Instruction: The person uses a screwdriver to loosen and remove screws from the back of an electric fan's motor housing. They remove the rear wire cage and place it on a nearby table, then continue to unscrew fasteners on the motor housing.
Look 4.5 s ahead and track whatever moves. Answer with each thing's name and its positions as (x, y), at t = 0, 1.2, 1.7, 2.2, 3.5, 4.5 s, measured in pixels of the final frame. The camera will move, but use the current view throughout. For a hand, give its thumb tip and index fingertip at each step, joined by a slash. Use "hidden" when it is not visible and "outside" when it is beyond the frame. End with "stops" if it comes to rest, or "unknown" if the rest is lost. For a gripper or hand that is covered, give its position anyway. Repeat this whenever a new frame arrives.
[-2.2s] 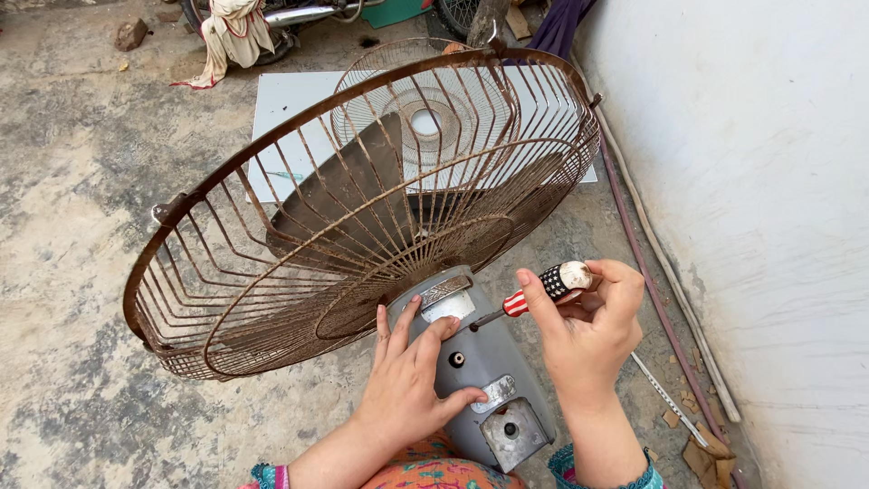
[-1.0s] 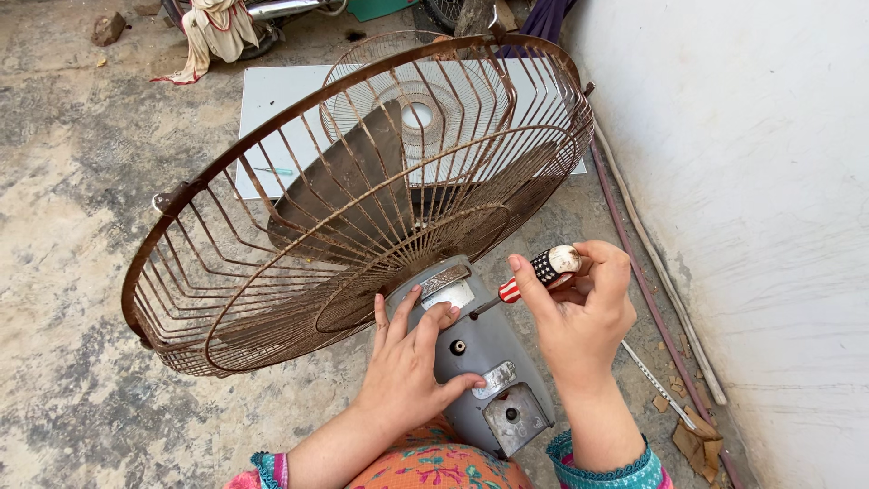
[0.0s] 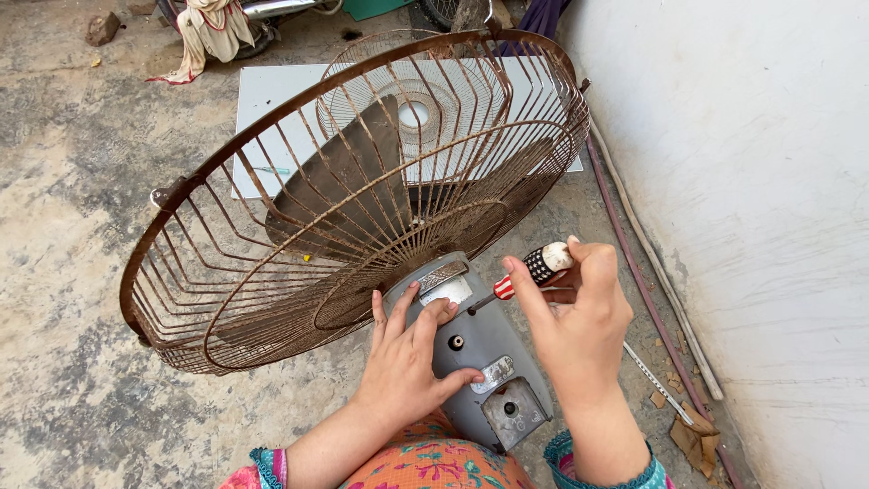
right hand: (512, 264)/(567, 249) (520, 258)/(574, 257) (528, 262)/(578, 248) (507, 280)/(542, 239) (548, 269)/(563, 233) (541, 267)/(551, 232)

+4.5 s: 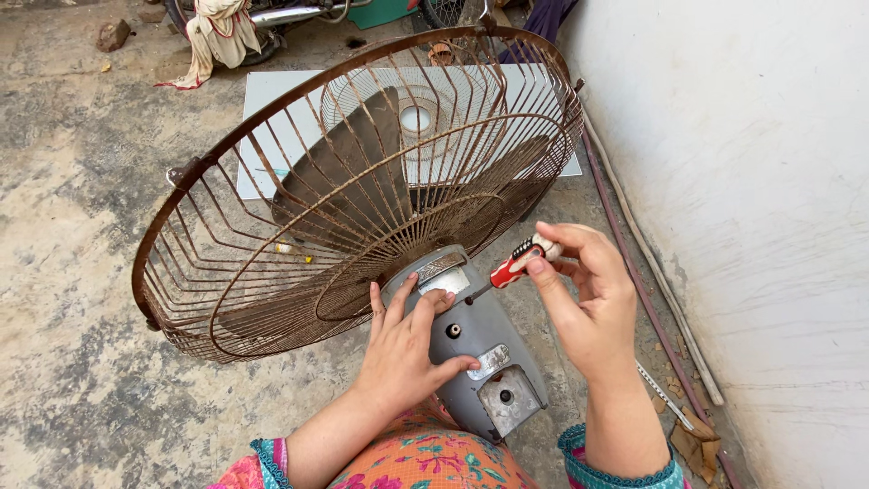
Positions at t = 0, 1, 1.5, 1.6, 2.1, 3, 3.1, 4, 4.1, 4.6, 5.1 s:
screwdriver with stars-and-stripes handle: (517, 265) (533, 273) (528, 276) (528, 275) stops
right hand: (533, 262)/(543, 229) (542, 274)/(571, 236) (535, 275)/(563, 242) (537, 272)/(566, 245) (534, 270)/(565, 243) (534, 269)/(562, 243) (533, 268)/(560, 242) (539, 262)/(575, 239) stops

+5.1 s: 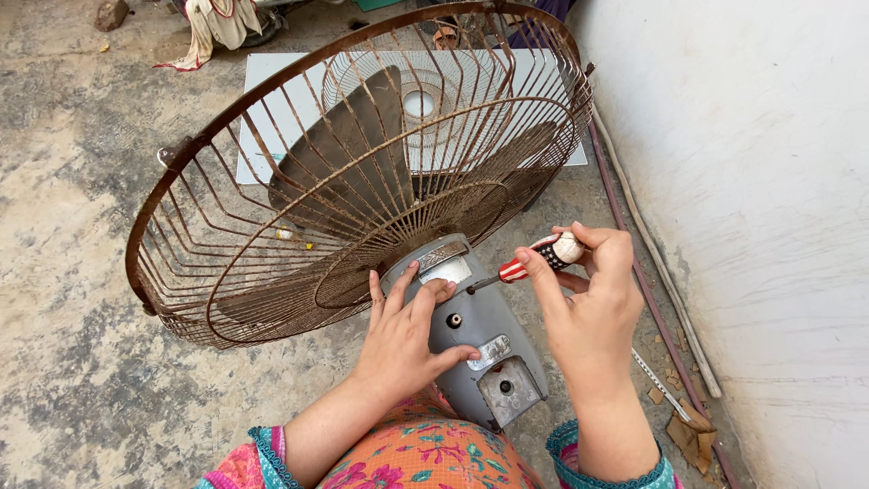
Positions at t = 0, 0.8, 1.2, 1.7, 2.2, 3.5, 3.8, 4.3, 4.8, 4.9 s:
screwdriver with stars-and-stripes handle: (528, 262) (519, 259) (519, 259) (519, 255) (520, 256) (522, 256) (518, 253) (510, 251) (514, 260) (514, 259)
right hand: (527, 251)/(573, 231) (543, 269)/(551, 222) (529, 258)/(545, 220) (522, 266)/(554, 223) (540, 260)/(549, 222) (546, 264)/(560, 225) (518, 261)/(552, 223) (533, 261)/(550, 214) (518, 270)/(544, 230) (526, 264)/(549, 230)

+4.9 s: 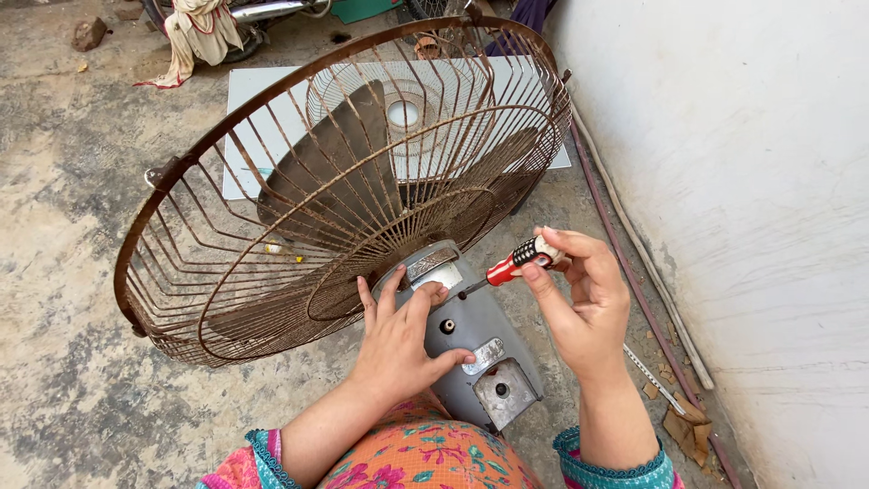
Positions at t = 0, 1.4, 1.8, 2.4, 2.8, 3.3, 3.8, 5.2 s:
screwdriver with stars-and-stripes handle: (515, 265) (516, 260) (518, 268) (523, 271) (525, 268) (529, 263) (518, 265) (520, 285)
right hand: (526, 270)/(548, 235) (544, 260)/(552, 227) (519, 267)/(548, 242) (551, 274)/(558, 240) (532, 276)/(563, 241) (537, 266)/(570, 226) (520, 276)/(547, 234) (534, 300)/(542, 261)

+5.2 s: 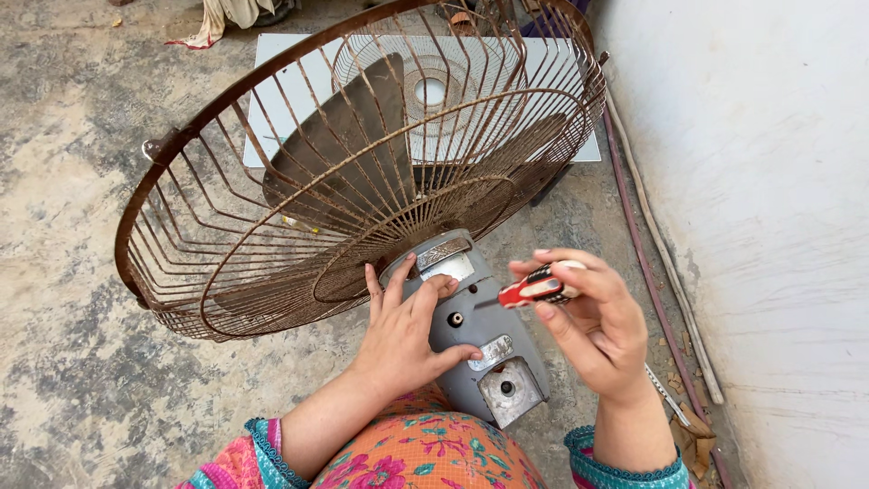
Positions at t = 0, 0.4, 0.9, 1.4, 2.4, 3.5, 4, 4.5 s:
screwdriver with stars-and-stripes handle: (530, 291) (541, 263) (552, 247) (533, 248) (550, 255) (540, 260) (527, 263) (532, 260)
right hand: (543, 308)/(556, 268) (556, 274)/(583, 222) (550, 252)/(611, 207) (530, 259)/(587, 215) (548, 268)/(605, 229) (552, 268)/(599, 245) (545, 269)/(579, 254) (566, 265)/(590, 236)

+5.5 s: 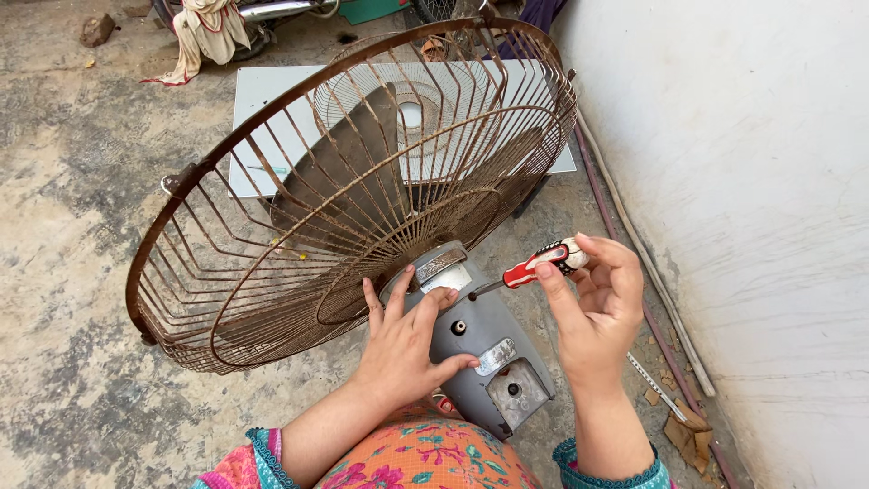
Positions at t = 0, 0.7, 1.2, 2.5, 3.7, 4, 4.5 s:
right hand: (545, 271)/(579, 244) (541, 274)/(570, 251) (549, 270)/(566, 238) (535, 270)/(562, 247) (546, 268)/(565, 238) stops

